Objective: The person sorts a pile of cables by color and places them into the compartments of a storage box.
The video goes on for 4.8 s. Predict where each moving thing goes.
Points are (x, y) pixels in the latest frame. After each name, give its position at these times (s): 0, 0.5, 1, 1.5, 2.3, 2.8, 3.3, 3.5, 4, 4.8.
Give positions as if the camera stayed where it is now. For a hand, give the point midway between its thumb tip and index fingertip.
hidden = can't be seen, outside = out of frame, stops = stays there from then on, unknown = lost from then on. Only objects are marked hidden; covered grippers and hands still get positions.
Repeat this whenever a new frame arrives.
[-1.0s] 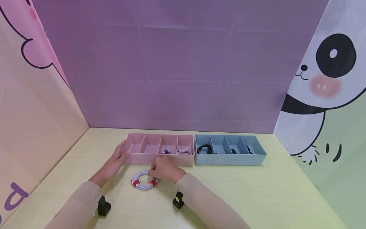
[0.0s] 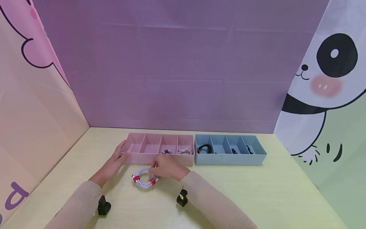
coiled white cable with red ties: (145, 178) (145, 174) (148, 167) (150, 158) (152, 147) (152, 144) (154, 141) (154, 147) stops
right hand: (148, 169) (148, 166) (150, 159) (153, 152) (155, 143) (154, 140) (156, 138) (156, 138) (156, 141) (158, 143)

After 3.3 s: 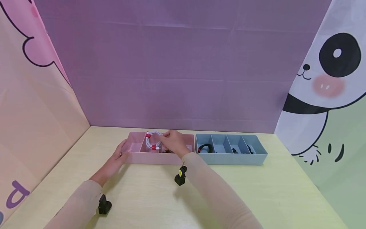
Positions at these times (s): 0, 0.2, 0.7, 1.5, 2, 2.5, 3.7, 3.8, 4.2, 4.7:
right hand: (156, 137) (156, 137) (156, 140) (158, 142) (160, 146) (165, 146) (187, 154) (190, 154) (198, 153) (211, 153)

